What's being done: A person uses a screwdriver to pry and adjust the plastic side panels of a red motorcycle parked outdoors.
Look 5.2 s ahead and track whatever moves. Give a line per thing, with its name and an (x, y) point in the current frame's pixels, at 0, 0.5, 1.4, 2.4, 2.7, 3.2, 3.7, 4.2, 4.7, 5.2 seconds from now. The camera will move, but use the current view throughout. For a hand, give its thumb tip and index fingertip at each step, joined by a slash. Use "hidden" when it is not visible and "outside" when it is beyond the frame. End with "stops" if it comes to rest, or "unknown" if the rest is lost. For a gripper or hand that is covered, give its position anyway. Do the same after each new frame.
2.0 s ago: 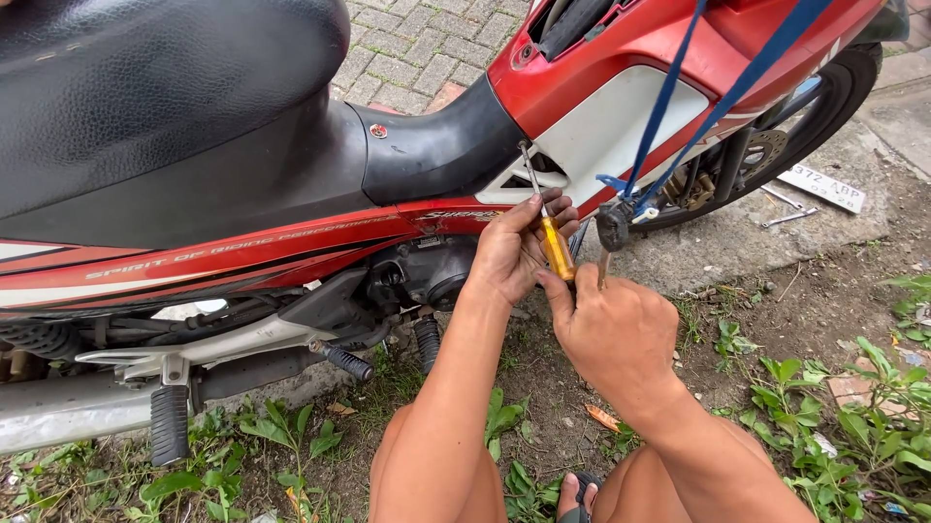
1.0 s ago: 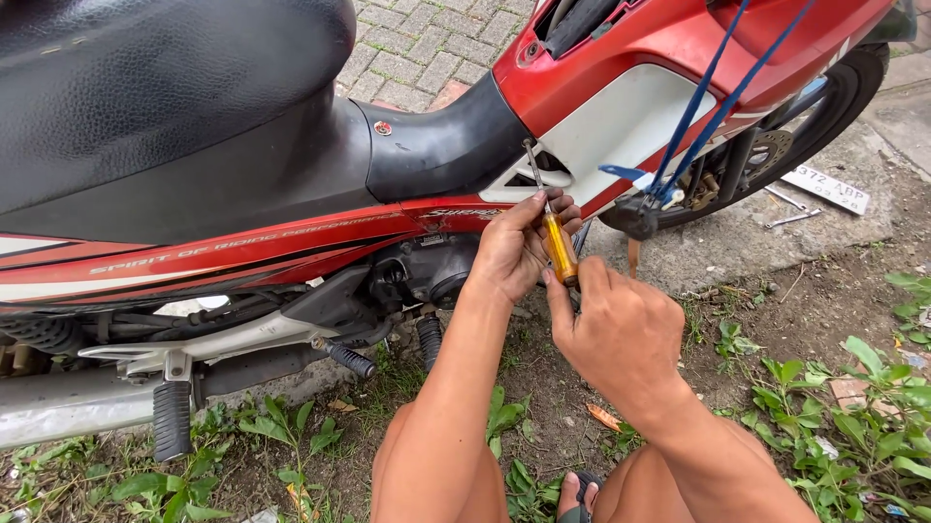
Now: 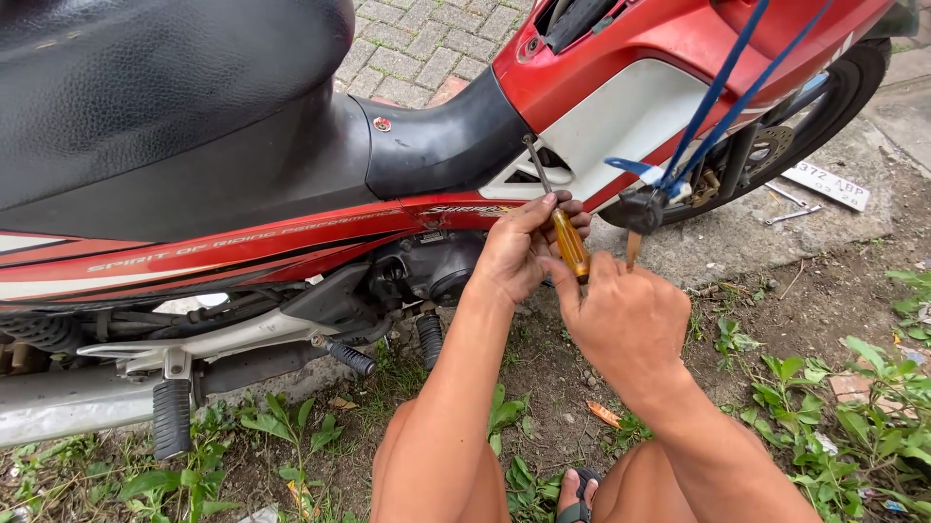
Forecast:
left hand: (550, 198)/(568, 194) (552, 196)/(575, 188) (547, 204)/(565, 191) (558, 201)/(578, 184) (556, 206)/(573, 189) (560, 205)/(571, 192) (557, 204)/(579, 195) (547, 201)/(559, 190) (543, 195)/(550, 188) (537, 170)/(538, 175)
right hand: (549, 258)/(600, 278) (562, 257)/(605, 259) (541, 257)/(591, 251) (567, 257)/(600, 268) (547, 265)/(591, 232) (561, 258)/(597, 257) (556, 249)/(586, 235) (558, 247)/(578, 254) (563, 223)/(545, 241) (557, 211)/(538, 215)

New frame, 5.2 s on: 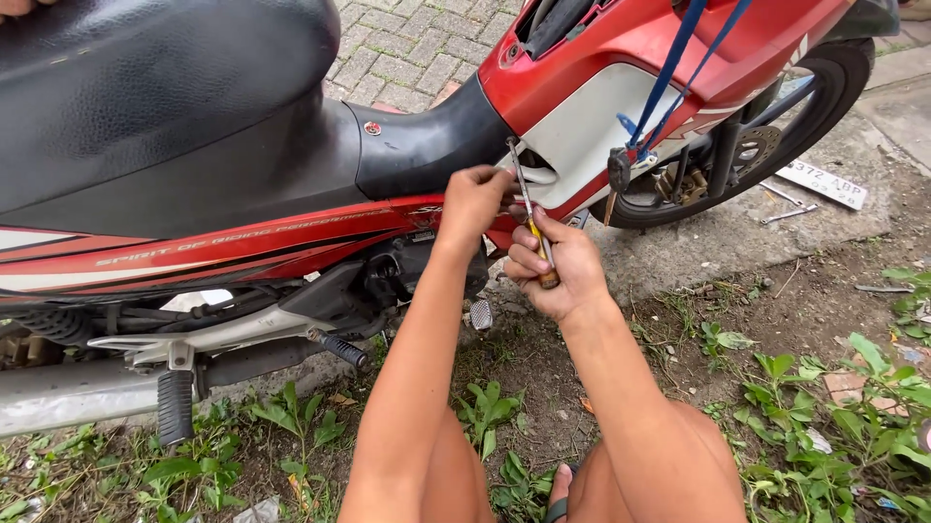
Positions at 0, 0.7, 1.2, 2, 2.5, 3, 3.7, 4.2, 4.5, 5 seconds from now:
yellow-handled screwdriver: (531, 216) (560, 223) (580, 217) (574, 213) (574, 214) (573, 215) (573, 216) (578, 216) (591, 206) (607, 205)
left hand: (519, 171)/(521, 176) (509, 52)/(520, 52) (511, 48)/(522, 46) (504, 47)/(505, 42) (499, 31)/(502, 20) (505, 37)/(515, 35) (507, 46)/(515, 41) (503, 62)/(502, 58) (498, 41)/(522, 37) (509, 50)/(515, 47)
right hand: (534, 209)/(515, 213) (559, 242)/(537, 243) (580, 235)/(558, 235) (571, 233)/(553, 234) (572, 235)/(554, 235) (571, 234)/(553, 234) (570, 235)/(553, 237) (572, 238)/(557, 237) (585, 233)/(571, 232) (597, 232)/(585, 234)

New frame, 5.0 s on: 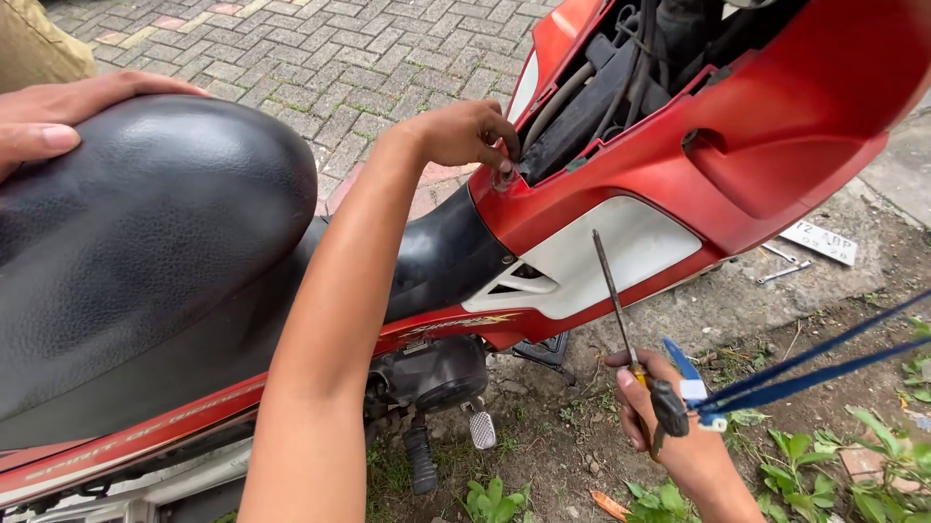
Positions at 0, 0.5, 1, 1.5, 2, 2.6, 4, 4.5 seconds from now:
yellow-handled screwdriver: (627, 341) (610, 318) (488, 157) (566, 512) hidden (359, 348) outside outside
left hand: (507, 168)/(513, 162) (509, 158)/(515, 156) (480, 205)/(491, 167) (449, 489)/(443, 412) unknown
right hand: (619, 376)/(603, 370) (606, 366)/(606, 366) (512, 203)/(514, 175) outside unknown

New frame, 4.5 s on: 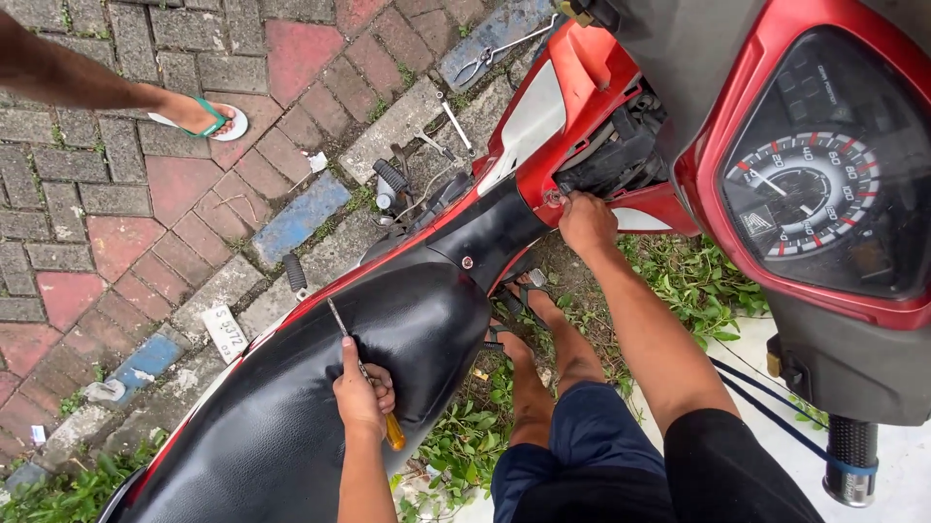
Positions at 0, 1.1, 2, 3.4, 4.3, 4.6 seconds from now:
yellow-handled screwdriver: (364, 372) (369, 381) (371, 378) (509, 187) (536, 226) (537, 225)
left hand: (346, 339)/(384, 382) (349, 341)/(394, 381) (352, 339)/(397, 378) (520, 203)/(516, 199) (540, 222)/(537, 205) (542, 224)/(539, 209)
right hand: (568, 203)/(567, 209) (565, 196)/(571, 187) (562, 224)/(577, 207) (563, 212)/(578, 203) stops

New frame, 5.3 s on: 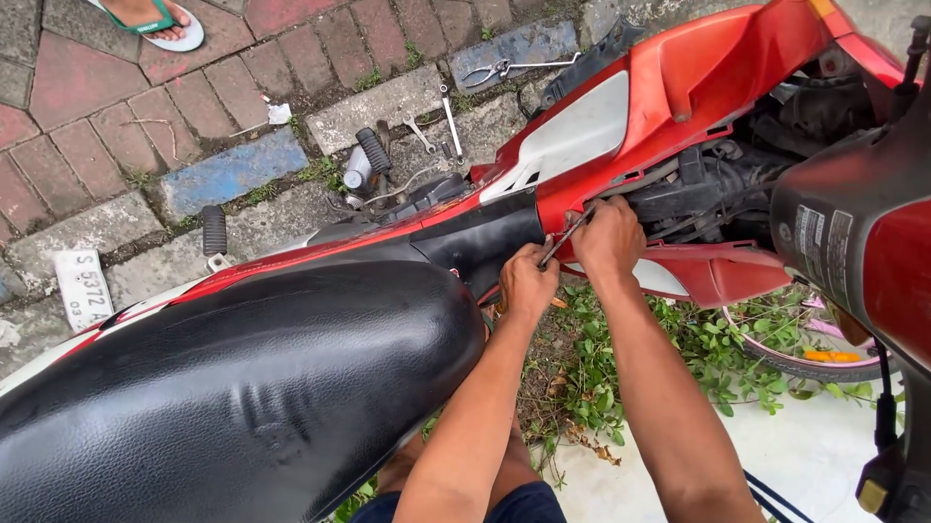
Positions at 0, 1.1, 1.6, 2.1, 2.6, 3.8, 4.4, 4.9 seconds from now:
yellow-handled screwdriver: (544, 259) (544, 255) (540, 261) (547, 258) (549, 262) (517, 251) (558, 206) (562, 188)
left hand: (550, 258)/(551, 241) (550, 254)/(554, 245) (554, 254)/(555, 238) (555, 258)/(556, 239) (555, 260)/(557, 240) (550, 235)/(547, 246) (593, 216)/(571, 173) (588, 205)/(565, 167)
right hand: (576, 216)/(588, 215) (564, 244)/(593, 240) (570, 243)/(594, 241) (573, 244)/(590, 242) (575, 245)/(587, 241) (569, 244)/(587, 247) (574, 242)/(588, 243) (578, 250)/(587, 247)

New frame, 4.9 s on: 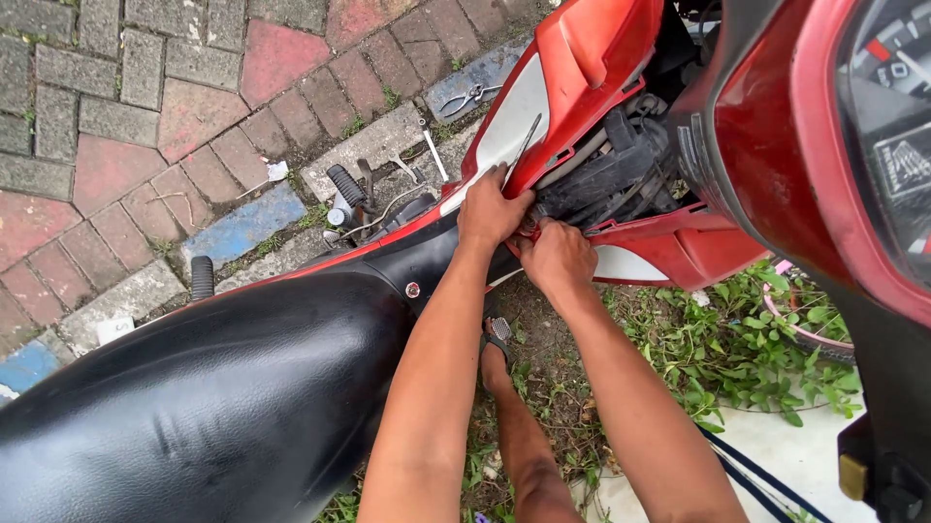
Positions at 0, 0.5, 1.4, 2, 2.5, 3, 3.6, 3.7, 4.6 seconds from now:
yellow-handled screwdriver: (503, 183) (507, 175) (452, 198) (483, 206) (490, 215) (485, 217) (438, 315) (437, 388) outside
left hand: (531, 195)/(505, 162) (528, 195)/(509, 164) (482, 183)/(486, 186) (488, 207)/(516, 192) (483, 217)/(531, 194) (474, 216)/(528, 194) (463, 319)/(486, 300) (466, 392)/(487, 370) outside
right hand: (526, 243)/(540, 240) (527, 244)/(541, 239) (549, 233)/(570, 224) (529, 275)/(542, 266) (520, 241)/(549, 235) (520, 244)/(550, 239) (441, 394)/(443, 366) (426, 458)/(418, 429) outside

